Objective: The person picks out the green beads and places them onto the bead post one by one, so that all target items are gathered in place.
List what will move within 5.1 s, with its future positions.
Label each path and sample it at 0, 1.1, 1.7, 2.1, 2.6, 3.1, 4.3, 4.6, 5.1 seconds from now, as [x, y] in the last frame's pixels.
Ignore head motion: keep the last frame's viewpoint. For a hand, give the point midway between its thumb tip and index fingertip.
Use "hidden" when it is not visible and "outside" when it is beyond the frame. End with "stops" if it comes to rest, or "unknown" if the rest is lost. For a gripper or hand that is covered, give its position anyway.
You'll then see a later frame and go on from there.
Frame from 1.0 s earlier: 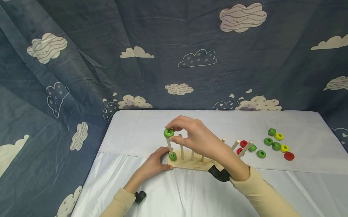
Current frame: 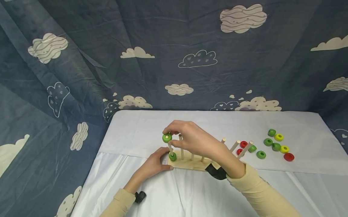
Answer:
green wooden bead: [167, 138] [172, 155] stops
right hand: [172, 140] [179, 147] [191, 160] [198, 167] [213, 172] [232, 172] [264, 155] stops

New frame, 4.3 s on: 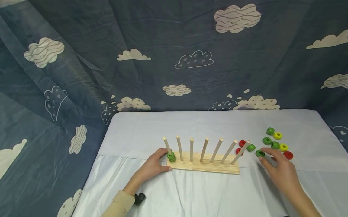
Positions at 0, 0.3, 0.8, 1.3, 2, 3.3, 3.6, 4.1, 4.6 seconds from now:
green wooden bead: [260, 154] [260, 154] [259, 154] [259, 154] [261, 150] [264, 131] [257, 128] [246, 127] [231, 126]
right hand: [263, 154] [263, 152] [262, 153] [262, 154] [264, 150] [265, 131] [260, 129] [250, 129] [237, 129]

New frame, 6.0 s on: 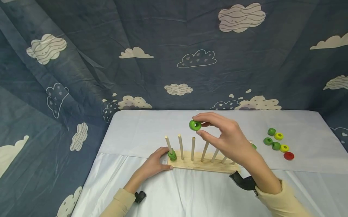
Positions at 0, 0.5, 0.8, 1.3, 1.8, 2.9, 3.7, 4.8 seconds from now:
green wooden bead: [195, 125] [183, 128] [176, 129] [168, 133] [166, 135] [171, 152] stops
right hand: [201, 128] [188, 130] [182, 132] [174, 134] [172, 136] [174, 142] [188, 165] [219, 171]

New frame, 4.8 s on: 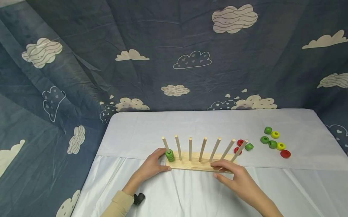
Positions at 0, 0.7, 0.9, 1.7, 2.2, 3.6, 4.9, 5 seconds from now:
green wooden bead: [249, 146] [249, 146] [249, 146] [249, 146] [250, 147] [247, 153] [252, 140] [252, 138]
right hand: [216, 170] [242, 166] [247, 163] [252, 147] [252, 148] [248, 152] [255, 139] [256, 138]

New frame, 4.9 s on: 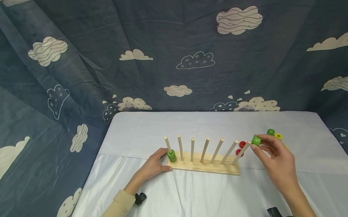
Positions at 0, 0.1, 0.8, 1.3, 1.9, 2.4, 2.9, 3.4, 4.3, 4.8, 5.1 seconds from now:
green wooden bead: [256, 141] [257, 139] [252, 128] [246, 127] [239, 129] [232, 127] [218, 124] [206, 123] [194, 125] [186, 126] [180, 126]
right hand: [258, 141] [259, 139] [255, 129] [249, 130] [241, 132] [235, 130] [222, 129] [209, 126] [197, 127] [189, 129] [184, 129]

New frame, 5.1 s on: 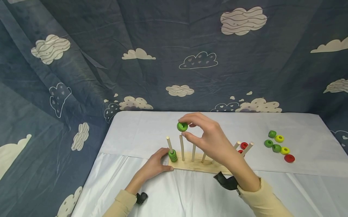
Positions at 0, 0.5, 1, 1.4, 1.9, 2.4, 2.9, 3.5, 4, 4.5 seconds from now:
green wooden bead: [182, 126] [172, 131] [168, 135] [168, 136] [168, 138] [171, 152] stops
right hand: [187, 129] [177, 132] [173, 137] [173, 139] [173, 141] [174, 139] [181, 143] [196, 170] [223, 176] [253, 169]

